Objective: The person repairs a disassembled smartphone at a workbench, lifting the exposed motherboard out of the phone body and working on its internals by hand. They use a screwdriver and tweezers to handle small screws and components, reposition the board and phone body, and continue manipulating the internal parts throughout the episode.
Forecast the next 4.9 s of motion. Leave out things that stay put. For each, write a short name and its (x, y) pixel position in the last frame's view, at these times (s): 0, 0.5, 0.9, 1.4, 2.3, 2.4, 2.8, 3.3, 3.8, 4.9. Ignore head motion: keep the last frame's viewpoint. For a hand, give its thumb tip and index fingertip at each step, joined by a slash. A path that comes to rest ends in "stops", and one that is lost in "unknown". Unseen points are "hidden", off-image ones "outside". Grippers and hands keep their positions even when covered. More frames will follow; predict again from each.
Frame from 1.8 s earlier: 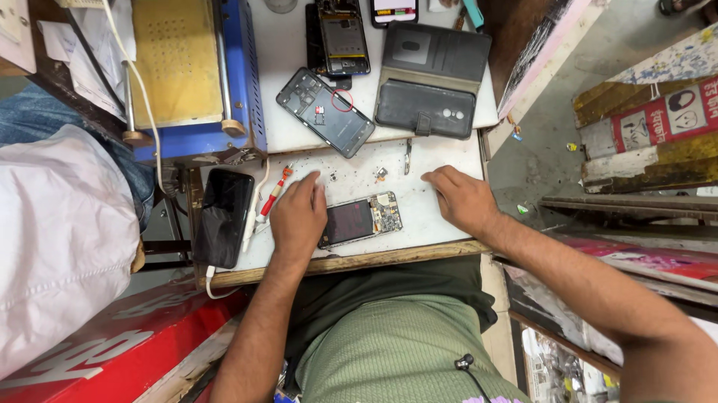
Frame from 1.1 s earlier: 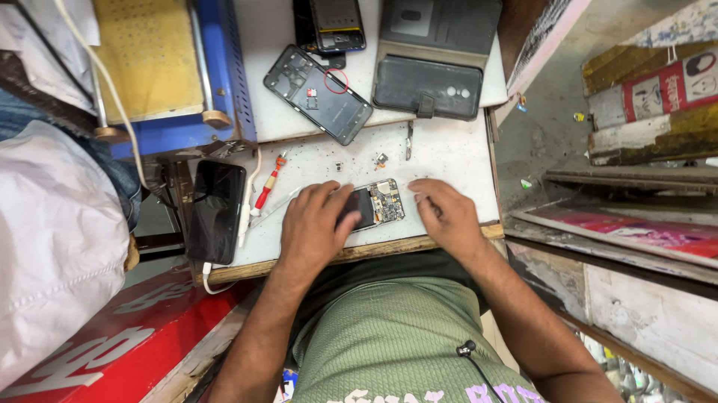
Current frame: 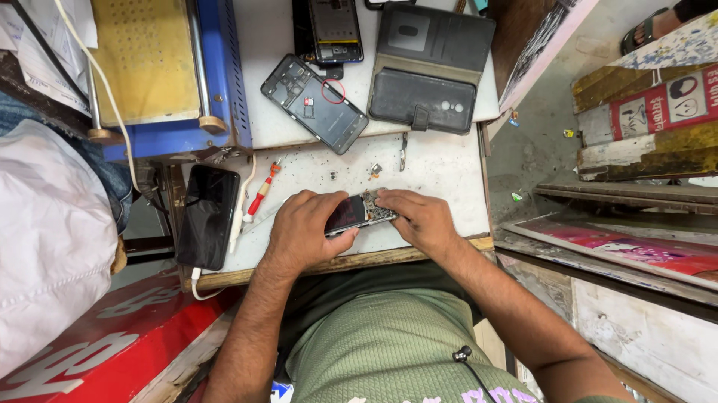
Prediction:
silver metal tweezers: (265, 216) (265, 216) (265, 216) (265, 216) (265, 216) (265, 216) (265, 216) (277, 213) (325, 219) (340, 209)
left hand: (352, 234)/(343, 195) (352, 232)/(342, 197) (358, 238)/(360, 194) (360, 240)/(355, 199) (360, 235)/(355, 197) (360, 237)/(355, 197) (355, 238)/(345, 197) (282, 215)/(276, 209) (341, 217)/(344, 205) (357, 201)/(353, 201)

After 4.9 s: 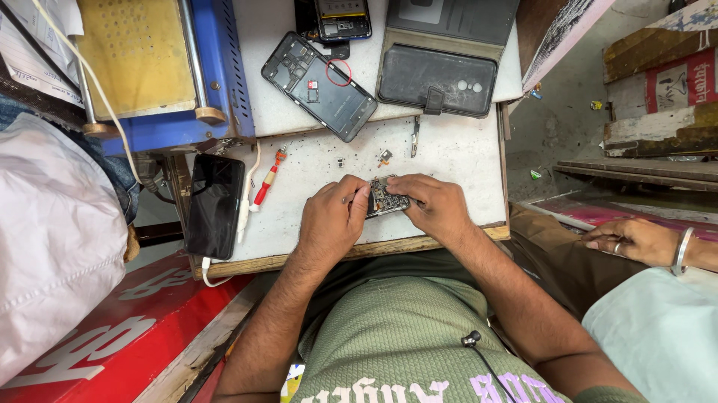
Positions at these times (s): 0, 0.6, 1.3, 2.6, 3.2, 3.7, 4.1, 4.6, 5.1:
silver metal tweezers: (349, 199) (349, 199) hidden (285, 178) stops
left hand: (367, 190)/(363, 190) (366, 190)/(364, 191) (356, 189)/(355, 183) (367, 212)/(377, 188) (368, 210)/(376, 187) (368, 202)/(376, 185) (361, 206)/(376, 186) (372, 203)/(373, 185) (360, 214)/(355, 190)
right hand: (404, 200)/(391, 187) (406, 200)/(392, 188) (407, 200)/(391, 187) (404, 208)/(399, 196) (407, 207)/(402, 197) (407, 205)/(402, 197) (408, 207)/(403, 197) (409, 208)/(401, 198) (385, 217)/(379, 190)

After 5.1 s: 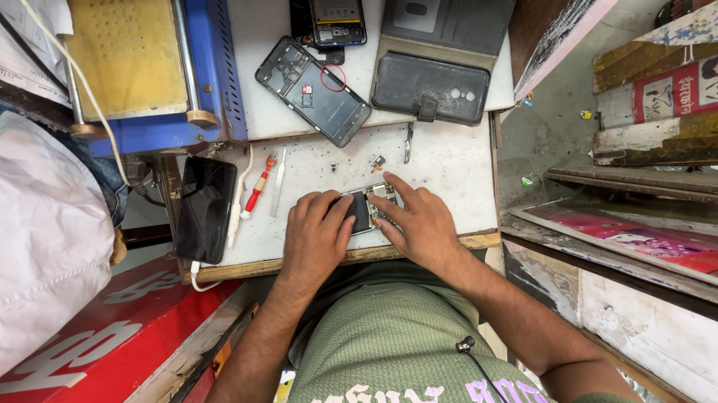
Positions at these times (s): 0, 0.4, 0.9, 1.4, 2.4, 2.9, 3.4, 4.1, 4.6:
left hand: (353, 221)/(348, 197) (352, 242)/(340, 201) (351, 241)/(340, 200) (364, 239)/(361, 198) (368, 233)/(363, 194) (369, 232)/(365, 194) (367, 226)/(364, 191) (357, 211)/(360, 189) (356, 210)/(362, 190)

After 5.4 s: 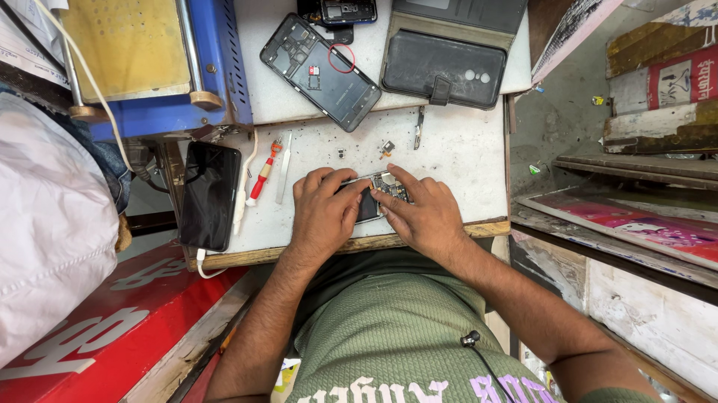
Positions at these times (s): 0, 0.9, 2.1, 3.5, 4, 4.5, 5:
opened smartphone with exposed motherboard and battery: (362, 198) (362, 198) (365, 199) (365, 198) (365, 197) (373, 190) (391, 172)
left hand: (358, 199)/(366, 182) (357, 201)/(366, 182) (358, 200)/(366, 183) (370, 227)/(366, 184) (371, 225)/(365, 185) (359, 216)/(343, 169) (365, 200)/(359, 173)
right hand: (387, 214)/(377, 195) (387, 213)/(378, 193) (387, 213)/(378, 193) (393, 204)/(391, 176) (406, 197)/(414, 155) (417, 176)/(413, 142) (396, 212)/(393, 168)

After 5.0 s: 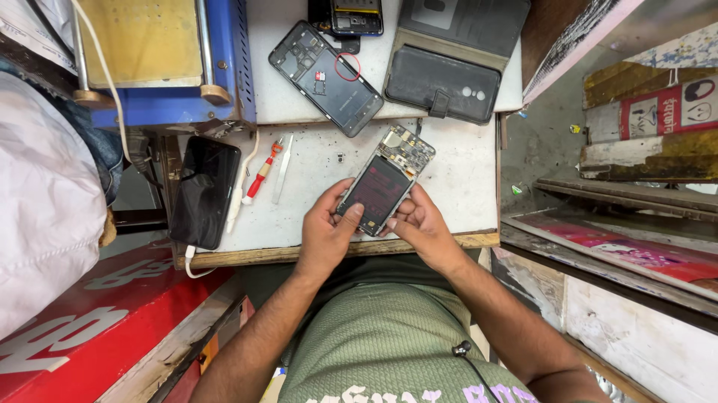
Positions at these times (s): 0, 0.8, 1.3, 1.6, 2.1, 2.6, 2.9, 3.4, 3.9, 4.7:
left hand: (359, 207)/(354, 181) (360, 210)/(356, 185) (383, 219)/(356, 169) (381, 220)/(358, 172) (383, 221)/(362, 173) (383, 222)/(361, 174) (383, 223)/(360, 174) (383, 221)/(357, 172) (372, 215)/(355, 172) (360, 211)/(357, 180)
right hand: (390, 220)/(388, 177) (418, 187)/(401, 184) (408, 197)/(394, 187) (409, 204)/(395, 191) (415, 196)/(404, 178) (416, 197)/(405, 179) (416, 196)/(404, 177) (407, 196)/(402, 169) (389, 216)/(398, 176) (398, 206)/(385, 190)

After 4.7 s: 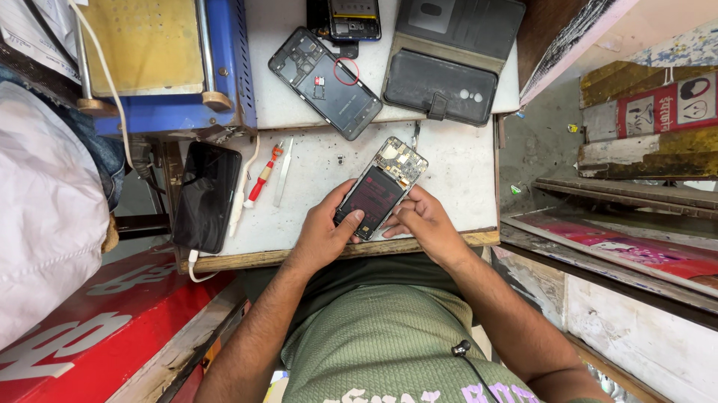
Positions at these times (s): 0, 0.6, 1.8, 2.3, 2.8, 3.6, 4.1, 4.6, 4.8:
opened smartphone with exposed motherboard and battery: (379, 190) (379, 189) (380, 215) (379, 211) (379, 212) (380, 212) (380, 222) (388, 241) (390, 243)
left hand: (360, 214)/(357, 183) (361, 211)/(358, 182) (364, 214)/(363, 196) (364, 212)/(362, 195) (364, 213)/(362, 195) (363, 214)/(363, 195) (363, 227)/(360, 206) (362, 247)/(363, 222) (362, 249)/(363, 222)
right hand: (398, 209)/(385, 193) (394, 215)/(384, 187) (393, 206)/(395, 187) (390, 199)/(390, 187) (389, 199)/(389, 187) (398, 211)/(401, 202) (409, 211)/(417, 197) (427, 228)/(435, 206) (431, 228)/(434, 198)

